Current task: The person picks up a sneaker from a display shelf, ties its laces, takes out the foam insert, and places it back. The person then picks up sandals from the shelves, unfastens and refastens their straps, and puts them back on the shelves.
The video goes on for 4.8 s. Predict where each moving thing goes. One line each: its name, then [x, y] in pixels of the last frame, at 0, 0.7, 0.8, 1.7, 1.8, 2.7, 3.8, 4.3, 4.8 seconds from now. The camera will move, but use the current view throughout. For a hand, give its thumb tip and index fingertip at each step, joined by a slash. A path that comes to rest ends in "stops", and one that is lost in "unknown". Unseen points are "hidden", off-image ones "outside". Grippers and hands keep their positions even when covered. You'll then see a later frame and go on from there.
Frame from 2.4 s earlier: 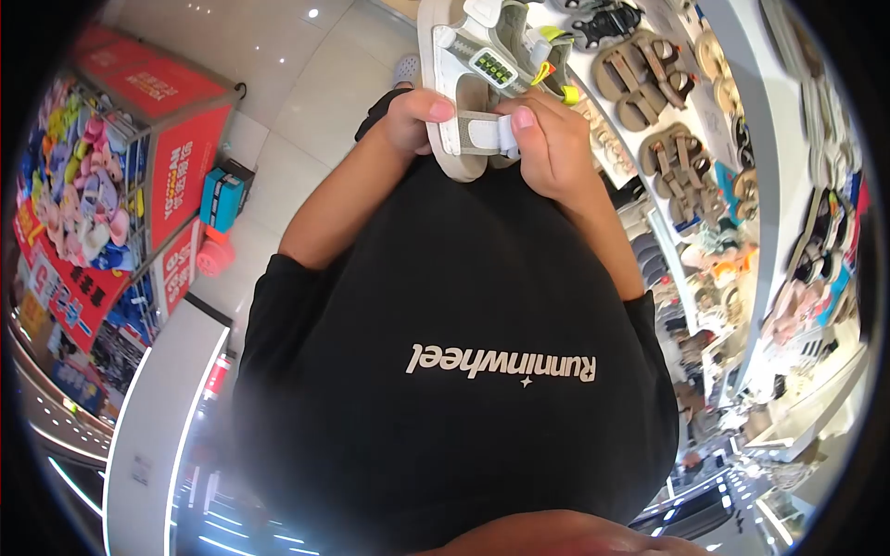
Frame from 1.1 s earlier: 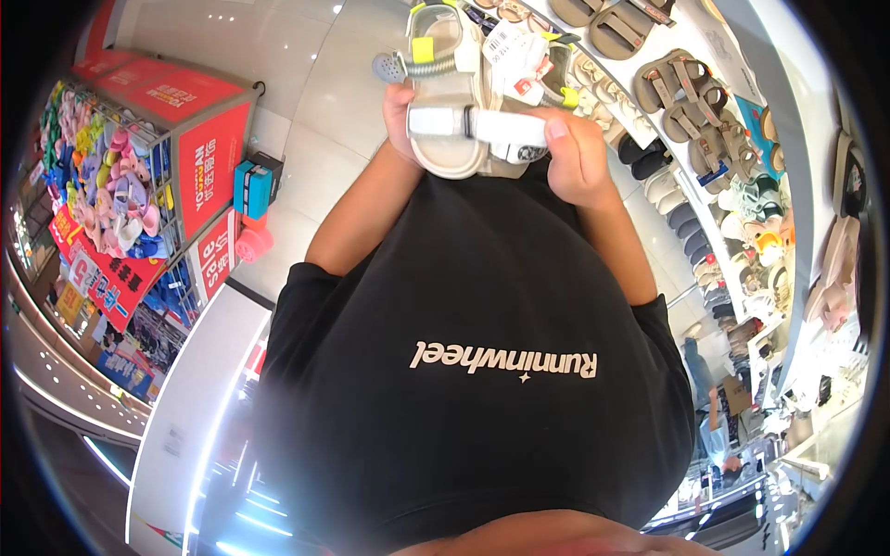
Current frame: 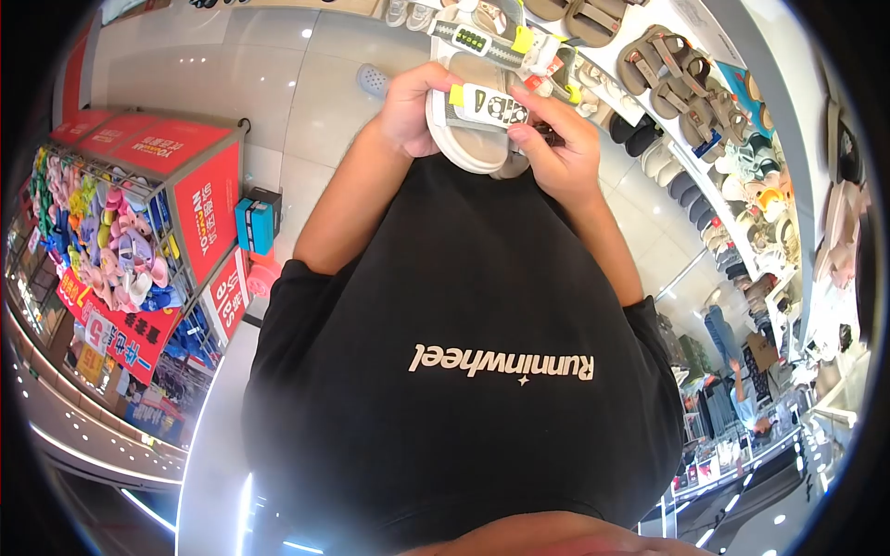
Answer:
white and grey sandal with neon yellow tabs: [476, 83] [499, 66] [501, 67] [484, 71] [482, 70] [441, 36] [387, 6] [359, 8] [318, 17]
white and grey sandal with neon yellow tabs: [548, 81] [552, 66] [555, 68] [542, 67] [543, 68] [509, 76] [471, 61] [428, 58] [369, 63]
left hand: [435, 73]/[492, 78] [503, 74]/[523, 73] [511, 77]/[528, 72] [426, 93]/[474, 47] [425, 94]/[473, 48] [449, 88]/[420, 32] [395, 55]/[373, 2] [374, 61]/[347, 1] [326, 62]/[303, 5]
right hand: [505, 130]/[510, 92] [507, 117]/[513, 114] [506, 121]/[516, 117] [483, 144]/[494, 115] [478, 150]/[489, 117] [483, 67]/[488, 69] [448, 52]/[457, 55] [397, 44]/[409, 43] [342, 48]/[349, 44]

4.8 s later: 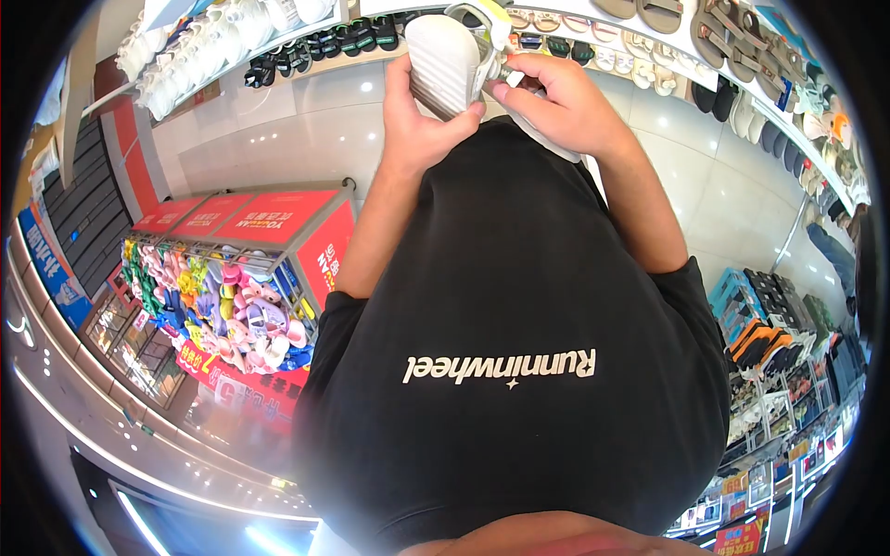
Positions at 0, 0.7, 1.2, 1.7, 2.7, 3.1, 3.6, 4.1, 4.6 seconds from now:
white and grey sandal with neon yellow tabs: [453, 61] [377, 53] [384, 74] [303, 100] hidden hidden hidden hidden hidden
white and grey sandal with neon yellow tabs: [528, 100] [462, 46] [462, 28] outside hidden hidden hidden hidden hidden
left hand: [481, 106]/[430, 51] [328, 82]/[393, 32] [336, 87]/[398, 50] [260, 148]/[307, 59] unknown
right hand: [499, 89]/[498, 84] [451, 104]/[459, 86] [415, 161]/[400, 115] [433, 174]/[348, 156] unknown

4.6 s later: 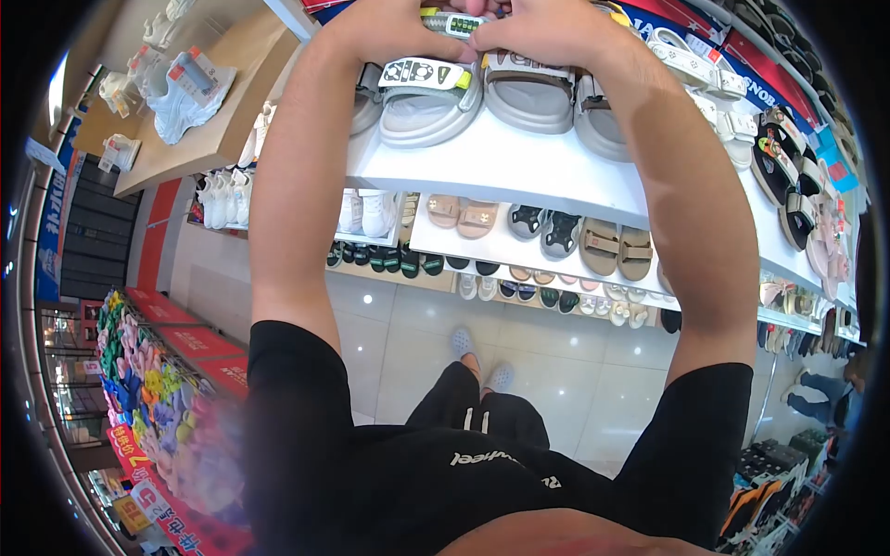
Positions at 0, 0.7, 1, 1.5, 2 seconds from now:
white and grey sandal with neon yellow tabs: [437, 67] [407, 57] [406, 52] [413, 57] [422, 62]
left hand: [459, 60]/[473, 21] [425, 33]/[439, 9] [413, 22]/[436, 4] [428, 36]/[440, 11] [431, 44]/[449, 3]
right hand: [473, 41]/[476, 18] [461, 10]/[439, 2] outside outside outside

